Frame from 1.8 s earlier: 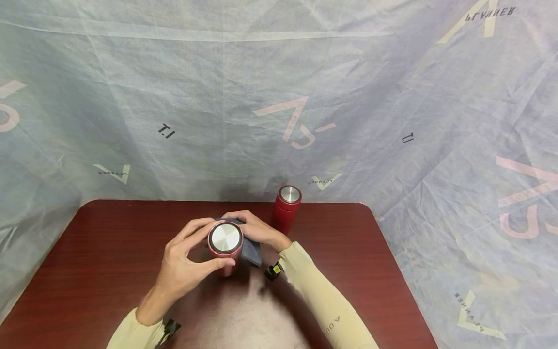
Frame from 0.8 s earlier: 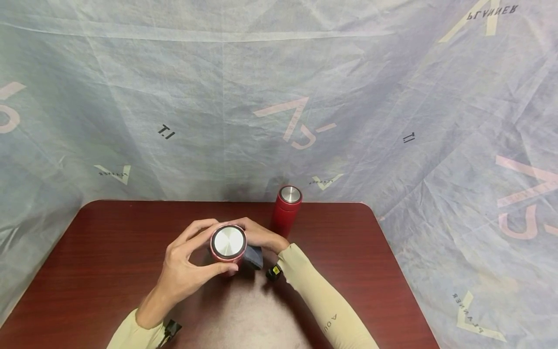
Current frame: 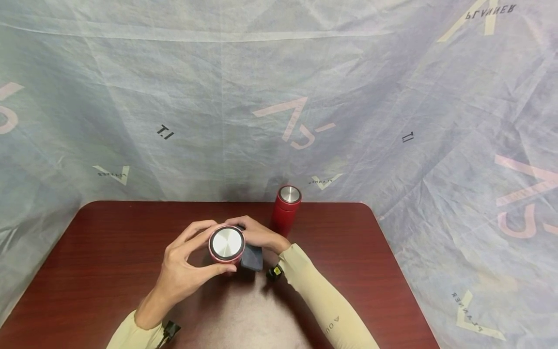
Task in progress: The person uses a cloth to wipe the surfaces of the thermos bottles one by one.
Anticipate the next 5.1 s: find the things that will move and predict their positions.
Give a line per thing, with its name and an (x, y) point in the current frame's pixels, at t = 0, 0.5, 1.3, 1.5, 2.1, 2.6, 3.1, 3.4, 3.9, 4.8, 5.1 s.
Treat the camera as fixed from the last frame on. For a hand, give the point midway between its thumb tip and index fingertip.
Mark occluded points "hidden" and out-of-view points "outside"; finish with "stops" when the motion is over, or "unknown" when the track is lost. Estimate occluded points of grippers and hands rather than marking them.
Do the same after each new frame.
red thermos bottle: (228, 249) (227, 249) (225, 247) (224, 247) (221, 245) (219, 244) (215, 245) (212, 244) (212, 241) (217, 239) (219, 239)
dark gray cloth: (251, 255) (251, 251) (249, 248) (249, 247) (246, 248) (244, 248) (243, 249) (245, 250) (235, 242) (224, 233) (222, 230)
left hand: (229, 250) (231, 248) (228, 246) (226, 246) (223, 242) (220, 238) (217, 224) (215, 215) (211, 206) (215, 198) (216, 198)
right hand: (221, 236) (221, 230) (227, 223) (229, 222) (232, 222) (234, 223) (240, 224) (242, 227) (235, 246) (213, 255) (206, 252)

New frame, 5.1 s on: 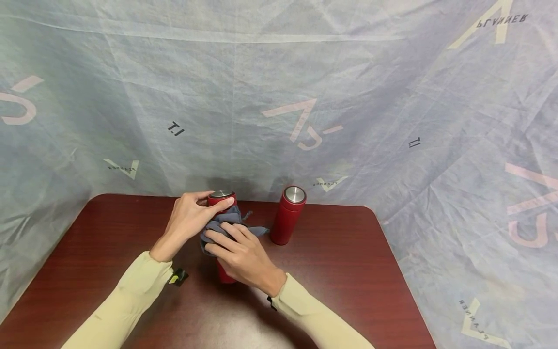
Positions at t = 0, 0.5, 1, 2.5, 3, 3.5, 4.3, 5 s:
red thermos bottle: (224, 236) (227, 233) (228, 231) (229, 234) (229, 233) (228, 237) (219, 238) (215, 227)
dark gray cloth: (228, 227) (227, 228) (224, 238) (221, 251) (223, 239) (222, 237) (235, 242) (256, 242)
right hand: (211, 248) (208, 249) (208, 262) (208, 274) (209, 260) (210, 263) (230, 259) (255, 232)

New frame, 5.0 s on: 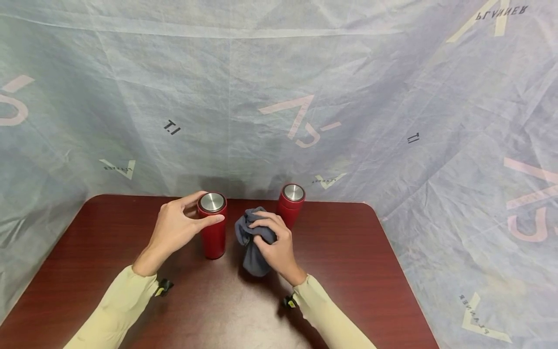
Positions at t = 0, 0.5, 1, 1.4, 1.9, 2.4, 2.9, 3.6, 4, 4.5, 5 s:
dark gray cloth: (255, 241) (253, 238) (254, 238) (253, 237) (253, 237) (253, 232) (243, 224) (235, 221) (232, 219) (234, 218) (236, 222)
left hand: (217, 205) (214, 206) (205, 221) (211, 227) (213, 226) (208, 227) (211, 228) (212, 229) stops
right hand: (253, 231) (253, 223) (253, 223) (252, 224) (252, 222) (254, 215) (241, 211) (228, 216) (222, 213) (224, 204) (230, 199)

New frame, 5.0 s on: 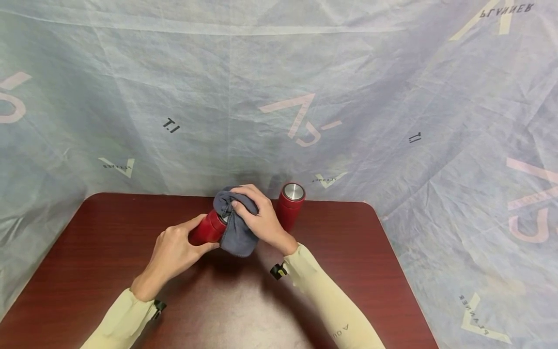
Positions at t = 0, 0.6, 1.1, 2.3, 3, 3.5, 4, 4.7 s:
red thermos bottle: (206, 232) (206, 230) (204, 230) (203, 222) (205, 217) stops
dark gray cloth: (236, 221) (235, 222) (232, 224) (247, 255) (224, 288) (215, 291) (217, 287) (228, 282)
left hand: (214, 231) (209, 228) (209, 225) (205, 212) (205, 207) stops
right hand: (230, 198) (232, 204) (230, 215) (252, 235) (233, 275) (223, 279) (227, 271) (240, 264)

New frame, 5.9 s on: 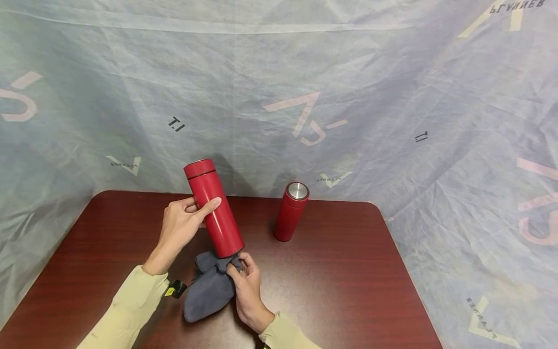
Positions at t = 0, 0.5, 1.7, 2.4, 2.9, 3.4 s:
red thermos bottle: (214, 208) (211, 208) (210, 212) (210, 223) (213, 220) (222, 210)
dark gray cloth: (212, 286) (212, 289) (234, 282) (265, 281) (307, 261) (326, 230)
left hand: (213, 200) (211, 200) (210, 204) (211, 218) (216, 217) (225, 210)
right hand: (229, 265) (227, 264) (246, 260) (272, 259) (311, 239) (328, 213)

